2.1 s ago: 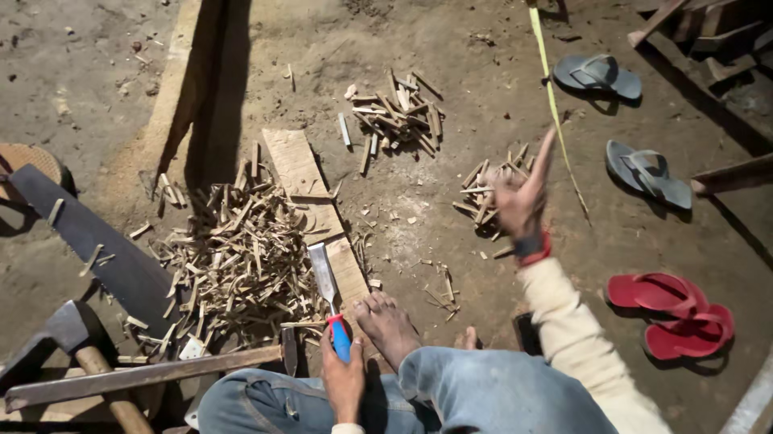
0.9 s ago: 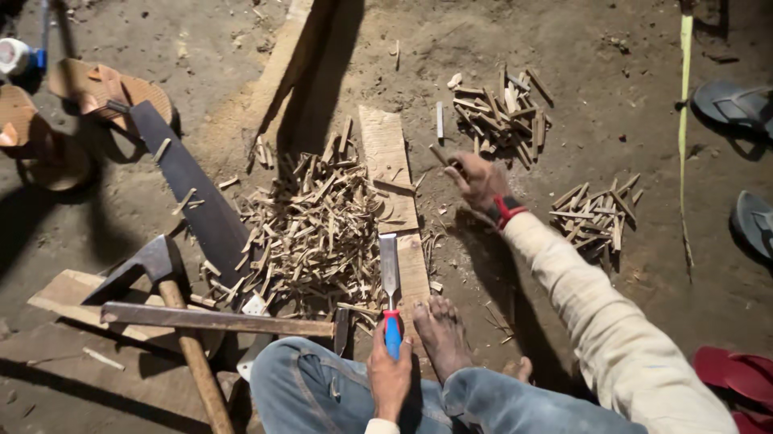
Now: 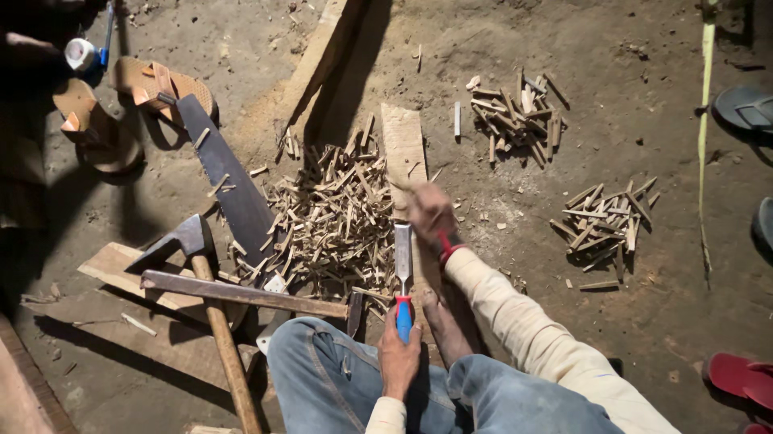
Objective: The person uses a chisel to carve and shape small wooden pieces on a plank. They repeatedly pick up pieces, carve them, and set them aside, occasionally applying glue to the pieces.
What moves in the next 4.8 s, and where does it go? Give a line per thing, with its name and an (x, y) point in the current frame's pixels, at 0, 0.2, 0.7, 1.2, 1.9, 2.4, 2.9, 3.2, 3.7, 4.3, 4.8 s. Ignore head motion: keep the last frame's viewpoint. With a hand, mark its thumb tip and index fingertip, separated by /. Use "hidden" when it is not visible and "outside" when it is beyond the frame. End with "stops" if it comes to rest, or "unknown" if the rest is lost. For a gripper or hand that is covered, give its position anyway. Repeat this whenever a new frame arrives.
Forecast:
chisel with blue and red handle: (403, 286) (403, 285) (404, 285) (401, 294) (414, 265) (389, 295) (397, 311) (407, 317) (412, 324) (412, 317) (413, 314)
small wooden peg: (407, 187) (425, 168) (417, 180) (340, 211) (467, 208) (423, 240) (415, 241) stops
left hand: (417, 325)/(397, 304) (418, 324)/(397, 304) (418, 325)/(398, 306) (416, 328)/(396, 313) (415, 294)/(419, 287) (400, 339)/(385, 315) (411, 360)/(390, 327) (412, 360)/(398, 333) (416, 367)/(403, 340) (416, 358)/(404, 332) (419, 350)/(407, 328)
right hand: (403, 189)/(401, 183) (428, 174)/(430, 167) (417, 182)/(419, 178) (356, 219)/(352, 205) (469, 219)/(470, 208) (427, 254)/(425, 242) (417, 257)/(415, 246) (418, 260)/(416, 247) (420, 262)/(429, 253) (419, 252)/(427, 244) (417, 260)/(427, 250)

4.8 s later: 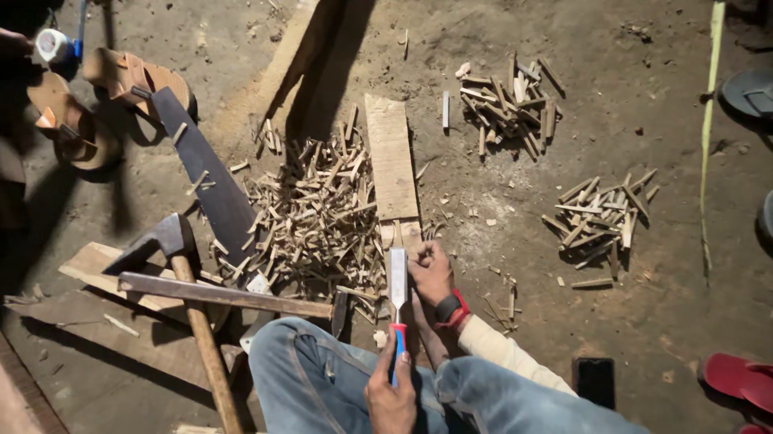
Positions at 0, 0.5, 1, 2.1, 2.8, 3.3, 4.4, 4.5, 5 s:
chisel with blue and red handle: (397, 315) (399, 279) (392, 318) (387, 286) (397, 297) (364, 272) (378, 309) (382, 308) (394, 321)
left hand: (403, 352)/(391, 329) (402, 305)/(392, 284) (395, 362)/(388, 334) (392, 324)/(383, 302) (404, 335)/(396, 313) (379, 322)/(356, 288) (391, 351)/(369, 320) (393, 353)/(374, 321) (396, 364)/(388, 337)
right hand: (405, 258)/(415, 247) (409, 248)/(416, 241) (402, 257)/(413, 239) (403, 257)/(412, 237) (408, 261)/(415, 242) (407, 260)/(408, 240) (402, 255)/(402, 241) (402, 255)/(404, 236) (406, 258)/(415, 229)

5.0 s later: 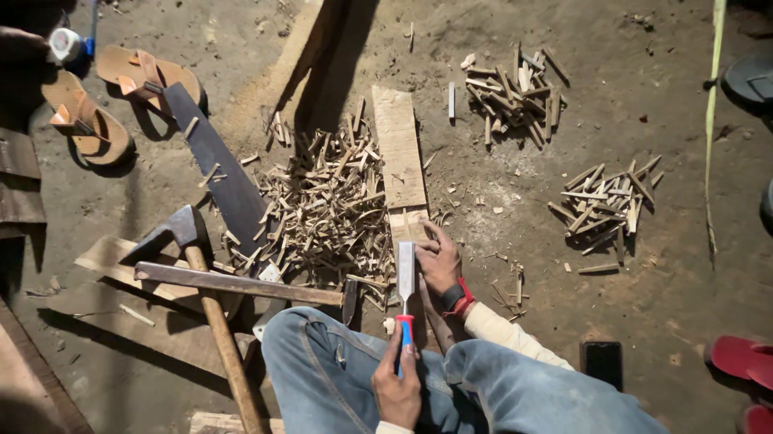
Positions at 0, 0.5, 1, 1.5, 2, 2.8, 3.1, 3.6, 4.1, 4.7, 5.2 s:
chisel with blue and red handle: (405, 307) (398, 269) (404, 266) (408, 291) (407, 266) (391, 293) (402, 292) (402, 300) (404, 307) (406, 304) (404, 276)
left hand: (408, 349)/(398, 323) (400, 302)/(392, 283) (402, 296)/(396, 280) (407, 323)/(400, 303) (407, 299)/(402, 283) (392, 327)/(385, 303) (405, 329)/(396, 301) (403, 340)/(391, 313) (408, 344)/(396, 321) (410, 340)/(398, 316) (408, 311)/(397, 292)
right hand: (415, 246)/(423, 218) (415, 250)/(426, 219) (417, 245)/(430, 214) (414, 247)/(430, 214) (414, 247)/(428, 214) (421, 234)/(417, 222) (414, 237)/(414, 231) (413, 238)/(406, 236) stops

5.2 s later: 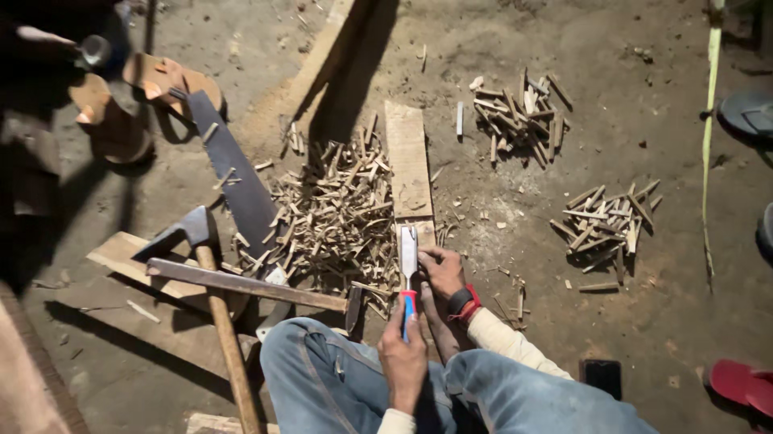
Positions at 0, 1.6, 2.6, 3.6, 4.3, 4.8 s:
chisel with blue and red handle: (408, 285) (395, 299) (402, 308) (398, 301) stops
small wooden peg: (412, 237) (584, 229) hidden hidden hidden hidden
small wooden peg: hidden hidden (503, 101) (417, 234) (409, 238) (405, 233)
left hand: (411, 319)/(401, 300) (405, 335)/(382, 308) (419, 329)/(395, 305) (412, 343)/(390, 313) (409, 348)/(391, 317) (409, 343)/(392, 311)
right hand: (414, 248)/(412, 244) (585, 231)/(597, 226) (509, 98)/(502, 85) (419, 241)/(419, 231) (421, 250)/(416, 240) (416, 244)/(410, 243)

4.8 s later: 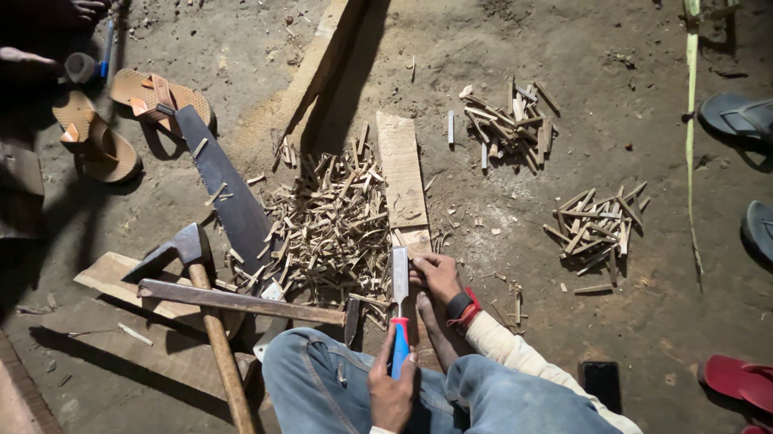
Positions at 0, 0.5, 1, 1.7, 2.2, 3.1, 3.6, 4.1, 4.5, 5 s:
chisel with blue and red handle: (400, 312) (398, 320) (401, 312) (407, 321) (408, 316) (383, 314) (397, 312) (403, 325) (402, 310) (401, 305)
left hand: (410, 354)/(391, 322) (406, 365)/(390, 335) (405, 349)/(395, 328) (412, 360)/(399, 336) (414, 351)/(402, 330) (388, 353)/(376, 330) (403, 355)/(388, 328) (411, 372)/(396, 343) (413, 354)/(399, 330) (409, 339)/(397, 318)
right hand: (412, 253)/(406, 252) (406, 259)/(402, 261) (407, 261)/(403, 263) (413, 262)/(411, 259) (415, 267)/(411, 265) (415, 257)/(413, 252) (415, 263)/(415, 252) (413, 264)/(414, 257) (412, 265)/(422, 255) (411, 268)/(422, 258)

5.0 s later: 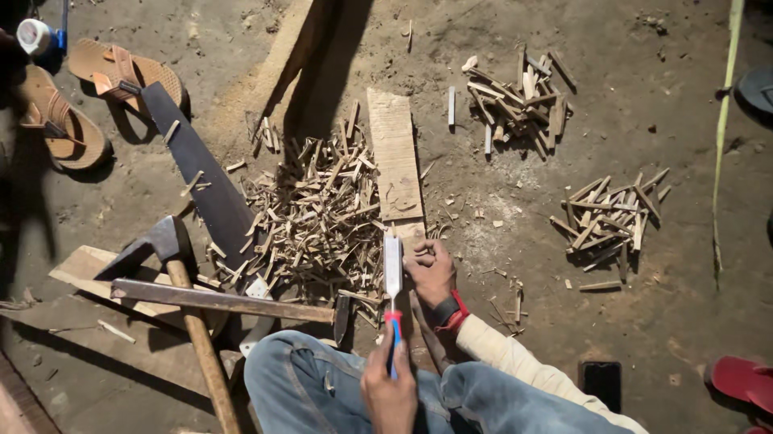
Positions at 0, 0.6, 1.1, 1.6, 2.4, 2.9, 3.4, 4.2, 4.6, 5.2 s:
chisel with blue and red handle: (393, 305) (391, 311) (391, 310) (394, 318) (396, 309) (362, 297) (392, 302) (390, 316) (389, 284) (389, 281)
left hand: (400, 341)/(388, 319) (400, 353)/(386, 331) (397, 340)/(386, 318) (403, 361)/(390, 341) (406, 342)/(393, 323) (372, 341)/(361, 318) (394, 343)/(387, 318) (393, 355)/(382, 333) (391, 322)/(383, 304) (388, 318)/(381, 298)
right hand: (405, 261)/(417, 250) (405, 259)/(417, 245) (403, 258)/(417, 245) (406, 260)/(419, 248) (405, 257)/(418, 247) (403, 255)/(408, 239) (411, 244)/(408, 238) (404, 255)/(401, 248) stops

